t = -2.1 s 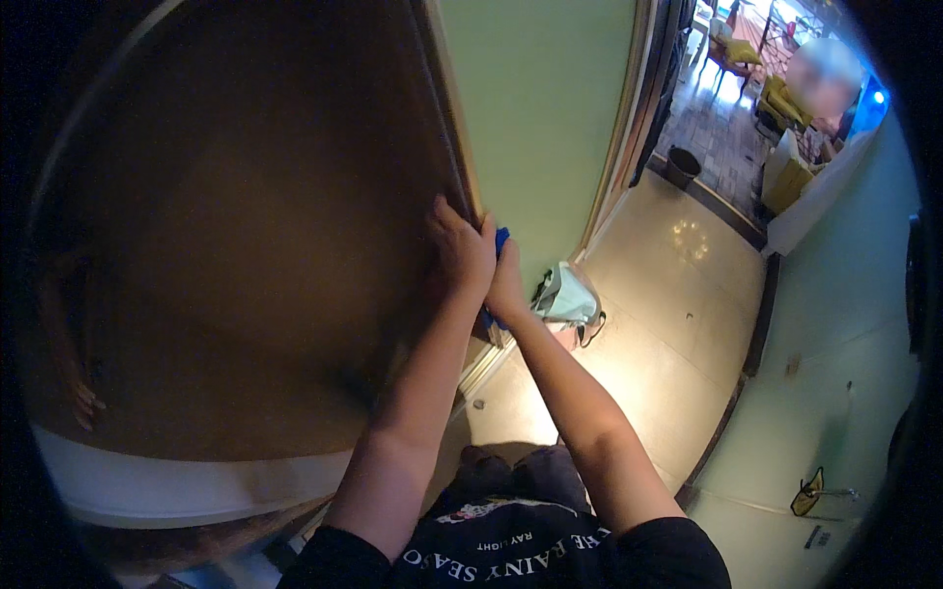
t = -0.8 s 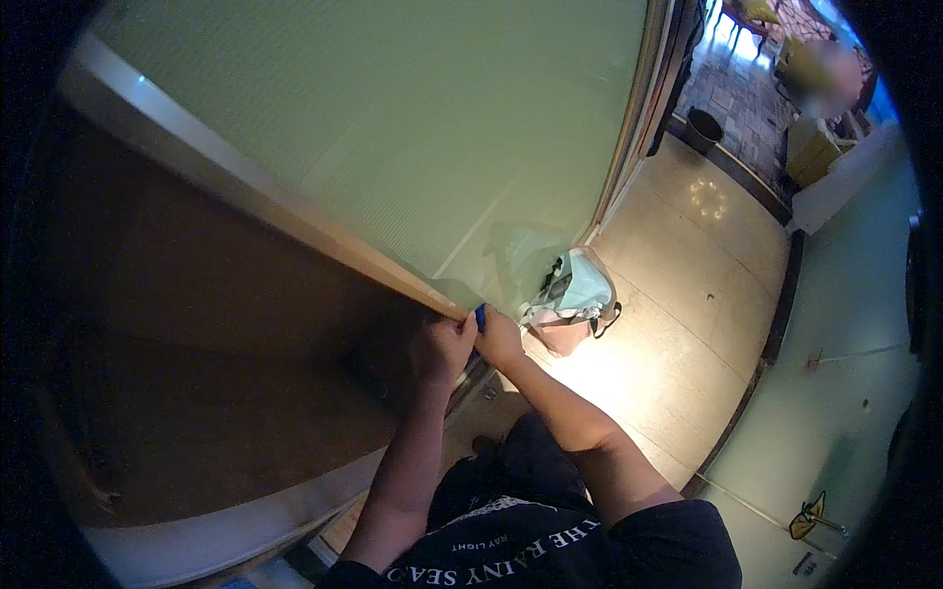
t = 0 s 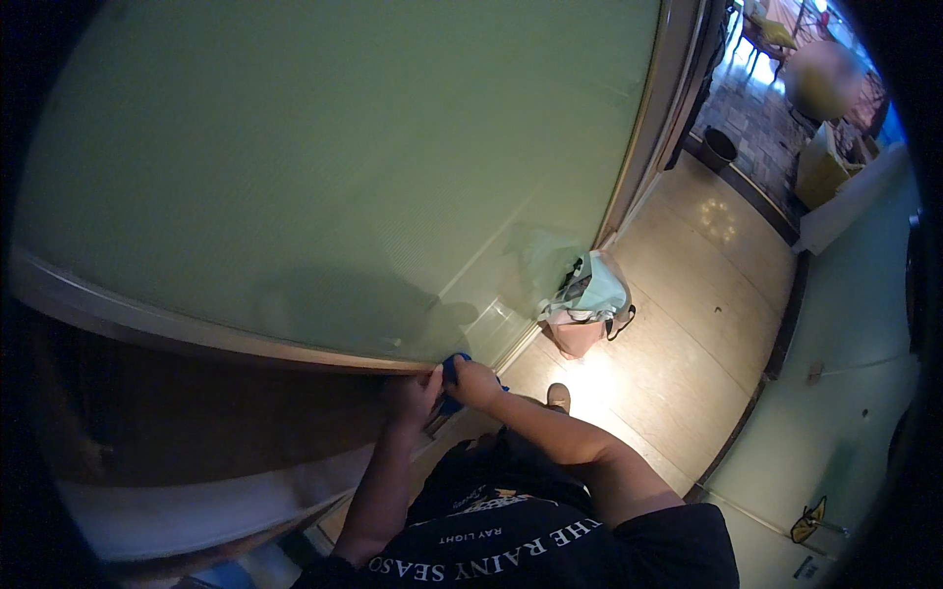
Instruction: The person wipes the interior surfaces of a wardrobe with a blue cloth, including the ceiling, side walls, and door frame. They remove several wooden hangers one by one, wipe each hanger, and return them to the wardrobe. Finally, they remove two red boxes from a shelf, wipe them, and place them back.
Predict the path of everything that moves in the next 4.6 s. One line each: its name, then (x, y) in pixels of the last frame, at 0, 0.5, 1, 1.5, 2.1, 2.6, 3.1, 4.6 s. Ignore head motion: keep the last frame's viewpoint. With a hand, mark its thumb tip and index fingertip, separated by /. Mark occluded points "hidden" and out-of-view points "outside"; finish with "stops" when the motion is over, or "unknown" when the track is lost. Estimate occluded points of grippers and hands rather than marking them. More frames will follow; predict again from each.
blue cloth: (452, 371) (418, 414) (414, 450) (394, 472) (385, 483) (429, 460) (626, 330) outside
green sliding wardrobe door: (361, 180) (297, 258) (230, 321) (204, 383) (212, 376) (441, 315) stops
left hand: (439, 370)/(432, 363) (398, 413)/(390, 401) (372, 440)/(369, 438) (348, 468)/(352, 473) (343, 477)/(354, 477) (410, 446)/(398, 431) (612, 377)/(603, 342) (642, 10)/outside
right hand: (446, 381)/(458, 367) (414, 422)/(422, 403) (404, 441)/(400, 427) (386, 468)/(385, 454) (373, 484)/(366, 471) (415, 443)/(417, 433) (667, 310)/(647, 298) outside

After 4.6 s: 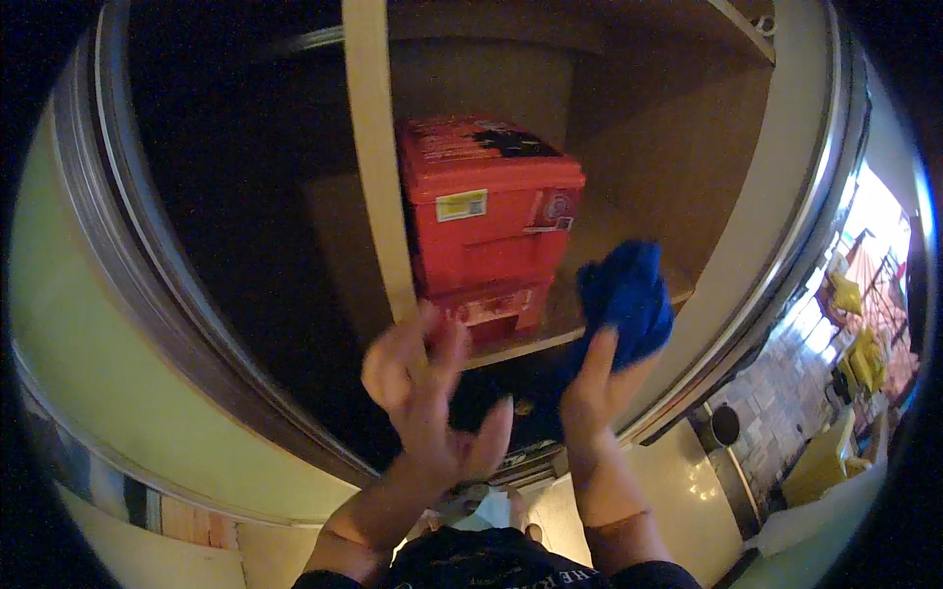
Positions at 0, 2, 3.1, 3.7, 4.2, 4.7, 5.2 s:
blue cloth: (625, 302) (501, 489) (576, 477) (563, 470) (550, 435) (599, 531) (590, 533)
red plastic box: (486, 199) (500, 551) (527, 529) (543, 529) (542, 521) (543, 501) (524, 506)
left hand: (505, 404)/(457, 328) (527, 573)/(451, 541) (514, 584)/(503, 554) (563, 557)/(506, 533) (548, 561)/(488, 527) (582, 537)/(473, 523) (573, 532)/(475, 546)
right hand: (595, 326)/(626, 283) (501, 528)/(503, 492) (547, 442)/(509, 464) (568, 464)/(532, 454) (549, 441)/(515, 436) (555, 477)/(515, 492) (585, 479)/(548, 477)

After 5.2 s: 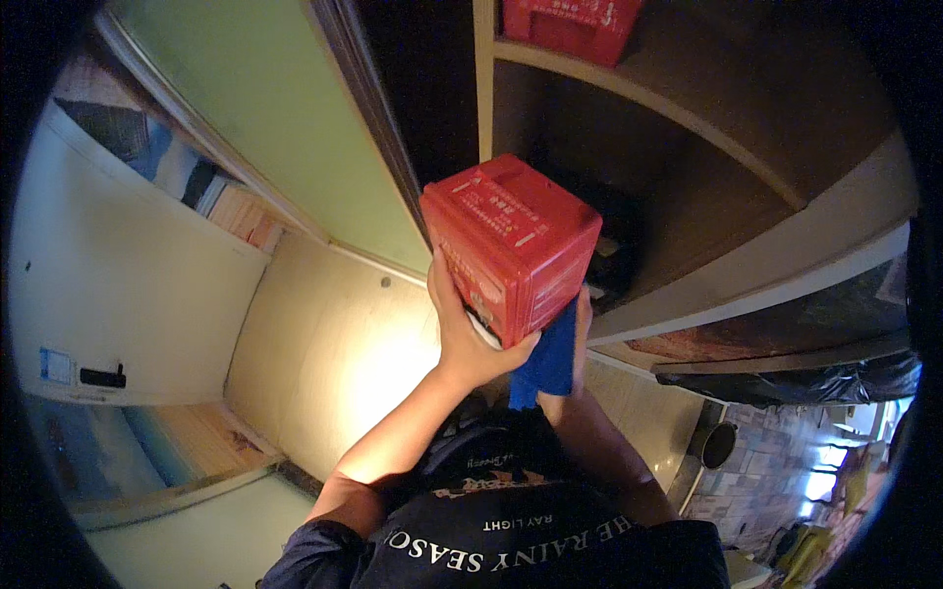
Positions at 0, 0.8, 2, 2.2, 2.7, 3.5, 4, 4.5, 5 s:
blue cloth: (548, 358) (557, 319) (729, 246) (719, 227) (632, 180) (608, 191) (450, 199) (426, 252) (437, 295)
red plastic box: (510, 247) (511, 227) (790, 123) (795, 119) (788, 114) stops
red plastic box: (570, 27) (570, 27) (570, 27) (570, 27) outside (468, 190) (437, 273) (480, 236) (469, 227)
left hand: (533, 330)/(435, 249) (506, 295)/(450, 188) (781, 140)/(779, 87) (775, 133)/(768, 71) (611, 47)/outside (497, 285)/(420, 221) (477, 335)/(422, 273) (463, 317)/(372, 262) (397, 287)/(429, 258)
right hand: (588, 289)/(558, 265) (514, 334)/(587, 309) (725, 261)/(747, 249) (715, 246)/(738, 228) (635, 199)/(657, 168) (598, 214)/(602, 175) (452, 267)/(441, 209) (448, 319)/(425, 274) (451, 351)/(430, 331)

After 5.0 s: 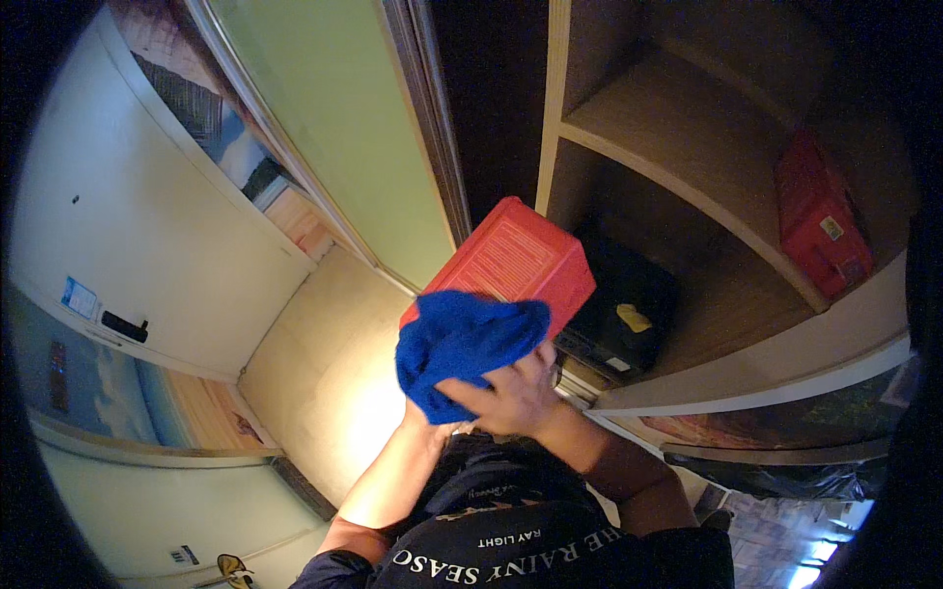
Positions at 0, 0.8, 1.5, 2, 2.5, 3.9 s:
blue cloth: (460, 345) (545, 241) (579, 239) (595, 268) (575, 367) (816, 332)
red plastic box: (504, 287) (486, 308) (470, 290) (484, 258) (558, 241) (890, 189)
left hand: (427, 329)/(461, 308) (412, 338)/(467, 320) (416, 323)/(487, 306) (421, 294)/(500, 268) (489, 320)/(527, 285) (872, 234)/(874, 138)
right hand: (461, 395)/(446, 375) (542, 273)/(550, 216) (558, 281)/(569, 253) (552, 317)/(574, 277) (524, 412)/(537, 377) (797, 314)/(815, 310)

